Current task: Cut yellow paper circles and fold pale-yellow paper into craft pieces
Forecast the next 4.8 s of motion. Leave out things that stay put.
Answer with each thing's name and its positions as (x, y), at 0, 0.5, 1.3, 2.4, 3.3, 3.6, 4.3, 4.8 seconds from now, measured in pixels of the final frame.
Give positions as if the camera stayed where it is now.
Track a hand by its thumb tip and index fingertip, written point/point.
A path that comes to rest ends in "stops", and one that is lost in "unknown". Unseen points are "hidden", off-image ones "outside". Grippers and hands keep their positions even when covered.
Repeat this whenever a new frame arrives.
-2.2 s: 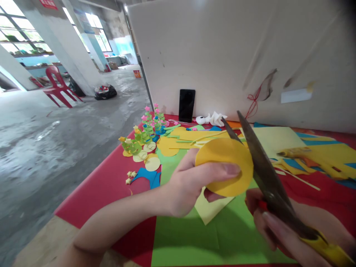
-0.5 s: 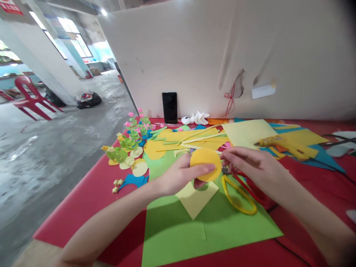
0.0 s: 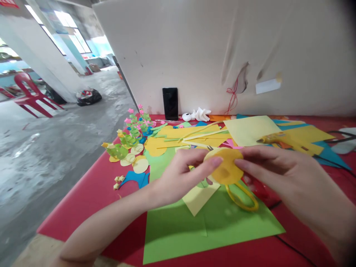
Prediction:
deep-yellow paper circle: (227, 166) (239, 143) (232, 159) hidden hidden (228, 139) (217, 156) (218, 161)
pale-yellow paper circle: (208, 160) (216, 158) (215, 156) (224, 150) (222, 151) (217, 155) (174, 145) (142, 164)
left hand: (224, 162)/(218, 179) (219, 152)/(216, 165) (221, 162)/(214, 165) (209, 146)/(210, 133) (212, 148)/(209, 133) (222, 159)/(217, 142) (172, 143)/(175, 144) (151, 158)/(151, 153)
right hand: (235, 162)/(232, 159) (254, 152)/(245, 150) (237, 161)/(237, 163) (242, 150)/(243, 156) (239, 150)/(240, 155) (229, 152)/(230, 156) (223, 161)/(221, 162) (228, 167)/(224, 169)

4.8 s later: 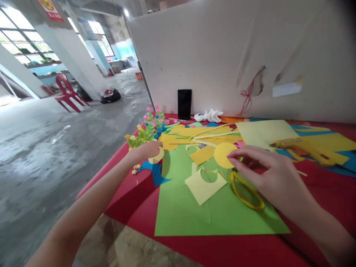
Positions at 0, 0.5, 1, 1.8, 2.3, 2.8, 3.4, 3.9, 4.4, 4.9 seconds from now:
deep-yellow paper circle: (226, 155) (224, 160) (224, 161) (236, 148) (230, 161) (231, 160) (229, 164) (225, 161) (227, 166) (228, 166)
pale-yellow sheet with round cutout: (204, 188) (204, 188) (205, 188) (209, 148) (228, 137) (236, 137) (230, 142) (225, 137) (227, 141) (227, 141)
left hand: (164, 151)/(164, 147) (191, 177)/(187, 170) (197, 190)/(192, 183) (200, 157)/(205, 165) (221, 161)/(223, 168) (228, 161)/(220, 171) (233, 168)/(232, 172) (224, 164)/(230, 164) (217, 175)/(223, 174) (216, 175)/(222, 173)
right hand: (235, 160)/(231, 162) (228, 163)/(223, 156) (230, 164)/(228, 159) (240, 152)/(238, 151) (235, 164)/(236, 161) unknown

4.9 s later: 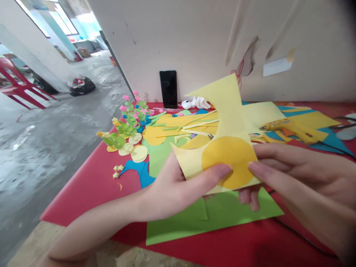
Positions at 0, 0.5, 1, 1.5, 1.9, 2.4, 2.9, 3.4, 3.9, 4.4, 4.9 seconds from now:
left hand: (213, 174)/(221, 171) (217, 173)/(221, 176) (219, 175)/(224, 173) (232, 170)/(235, 173) (231, 172)/(234, 171) (234, 169)/(238, 171) (229, 172)/(234, 170) (224, 171)/(233, 172) (223, 174)/(231, 174) (225, 174)/(231, 176) (229, 171)/(230, 176)
right hand: (241, 176)/(243, 156) (239, 165)/(226, 150) (240, 166)/(243, 163) (242, 168)/(241, 156) (236, 167)/(228, 154) (244, 169)/(242, 154) (244, 167)/(239, 153) (246, 171)/(244, 150) (239, 167)/(238, 154) (239, 173)/(231, 152) (240, 166)/(239, 157)

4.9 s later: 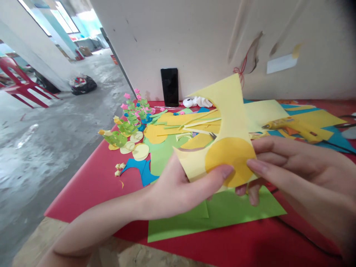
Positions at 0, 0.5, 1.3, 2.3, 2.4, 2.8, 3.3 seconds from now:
scissors with yellow and red handles: (241, 150) (241, 150) (241, 150) (241, 150) (241, 150) (234, 163) (236, 165)
deep-yellow paper circle: (230, 162) (234, 164) (236, 195) (234, 192) (229, 185) (202, 150) (186, 132)
pale-yellow sheet with round cutout: (230, 131) (226, 137) (221, 182) (215, 199) (214, 202) (191, 167) (173, 151)
left hand: (232, 171)/(233, 175) (235, 174)/(247, 187) (241, 197)/(229, 208) (239, 194)/(213, 211) (226, 184)/(209, 200) (210, 146)/(208, 164) (189, 126)/(196, 135)
right hand: (243, 166)/(242, 156) (241, 176)/(238, 163) (240, 189)/(244, 195) (237, 186)/(240, 192) (238, 177)/(238, 182) (229, 168)/(222, 158) (234, 169)/(231, 159)

